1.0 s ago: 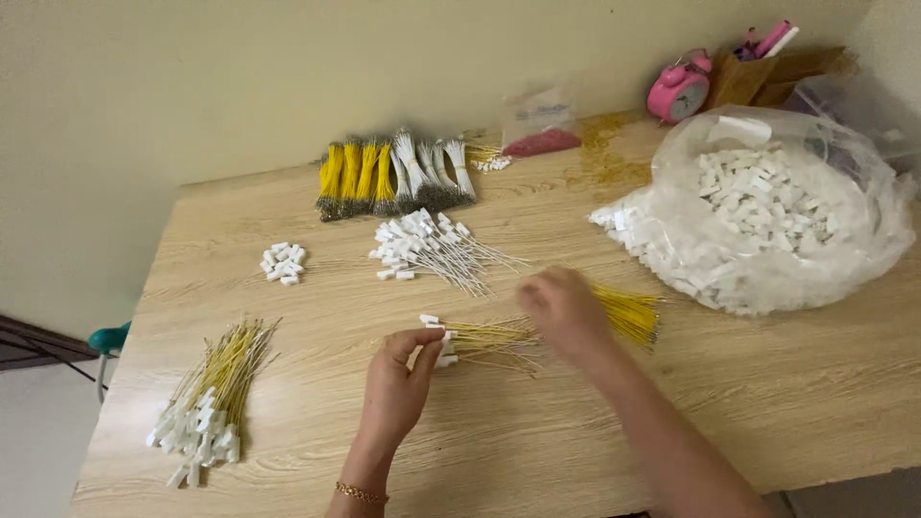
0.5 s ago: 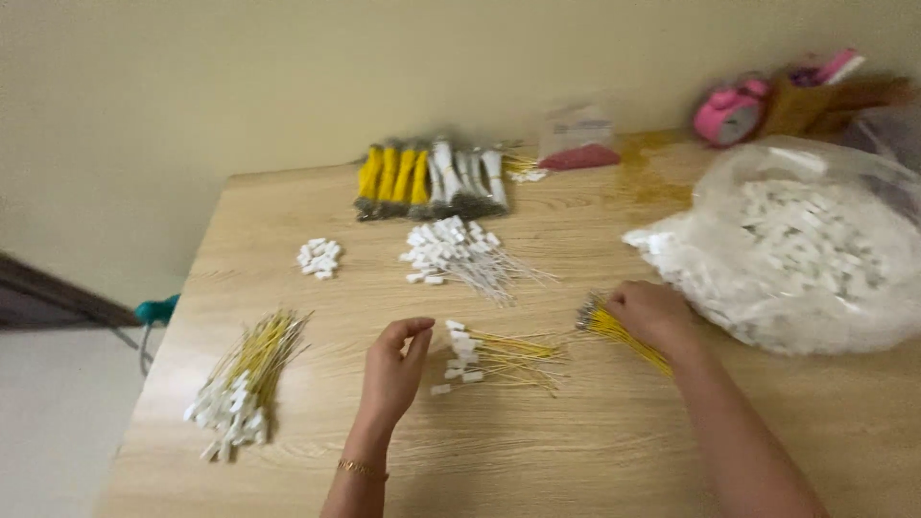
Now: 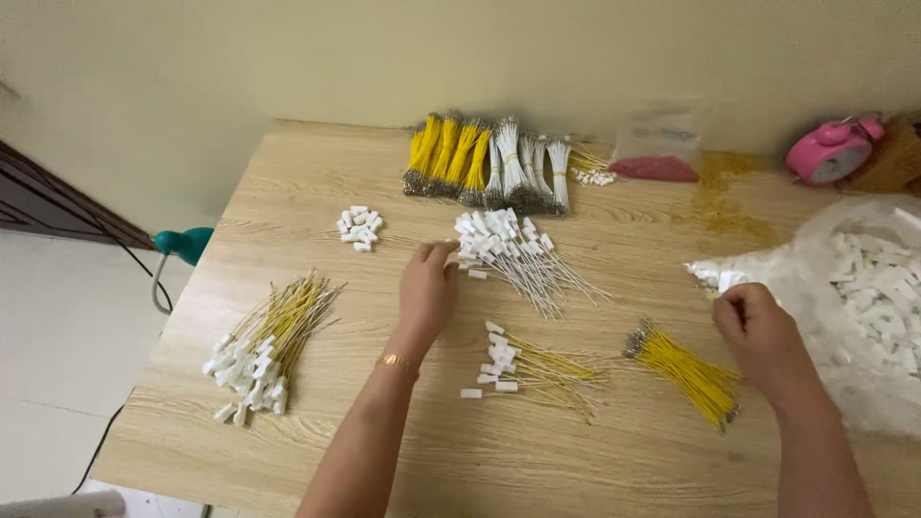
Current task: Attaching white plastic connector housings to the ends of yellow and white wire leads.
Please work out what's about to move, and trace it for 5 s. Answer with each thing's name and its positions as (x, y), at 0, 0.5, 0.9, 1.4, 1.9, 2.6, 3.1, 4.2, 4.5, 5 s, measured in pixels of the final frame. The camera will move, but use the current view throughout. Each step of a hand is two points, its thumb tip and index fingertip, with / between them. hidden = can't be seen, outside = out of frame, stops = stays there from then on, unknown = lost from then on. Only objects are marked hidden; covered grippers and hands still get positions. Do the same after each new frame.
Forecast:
small bunch of yellow wire leads: (724, 298) (642, 309) (566, 314) (568, 323) (551, 327) (562, 342) (557, 345) (552, 347) (550, 352) (597, 330)
white connector housing with wire lead: hidden (468, 254) (465, 302) (499, 300) (516, 323) (516, 333) (517, 343) (520, 361) (519, 361) (509, 361)
left hand: (451, 263)/(455, 245) (462, 255)/(462, 245) (466, 308)/(461, 297) (498, 306)/(502, 297) (514, 332)/(517, 322) (509, 335)/(517, 331) (508, 342)/(516, 336) (515, 358)/(521, 355) (511, 357)/(518, 354) (505, 361)/(506, 355)
right hand: (715, 309)/(726, 305) (635, 314)/(627, 312) (545, 325)/(539, 321) (548, 331)/(547, 324) (540, 336)/(544, 333) (539, 345)/(537, 339) (538, 349)/(543, 343) (546, 356)/(556, 374) (534, 363)/(539, 367) (601, 317)/(586, 327)

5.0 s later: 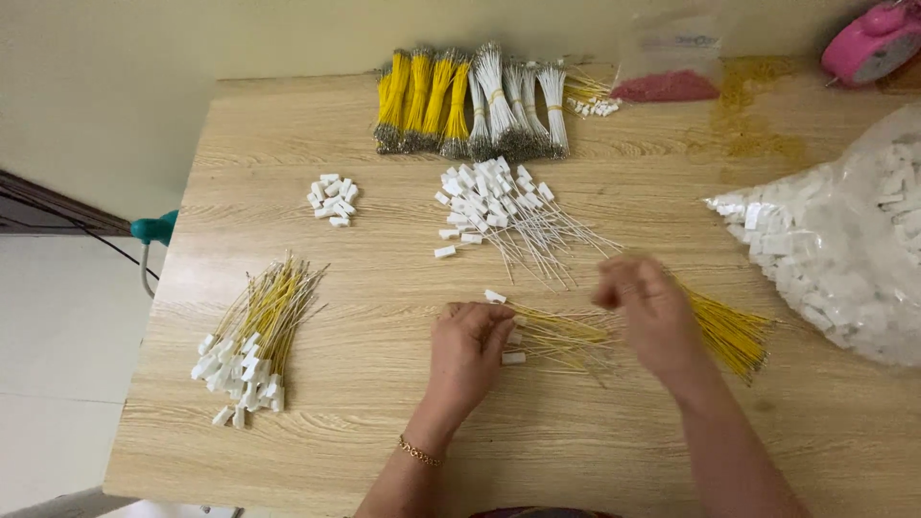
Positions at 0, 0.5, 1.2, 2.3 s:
small bunch of yellow wire leads: (610, 281) (596, 287) (556, 302) (567, 315)
white connector housing with wire lead: (446, 252) (446, 252) (451, 251) (519, 324)
left hand: (509, 322)/(510, 316) (538, 350)/(525, 311) (447, 257)/(442, 246) (503, 311)/(517, 306)
right hand: (614, 267)/(598, 276) (584, 296)/(577, 296) (547, 309)/(540, 309) (542, 326)/(540, 317)

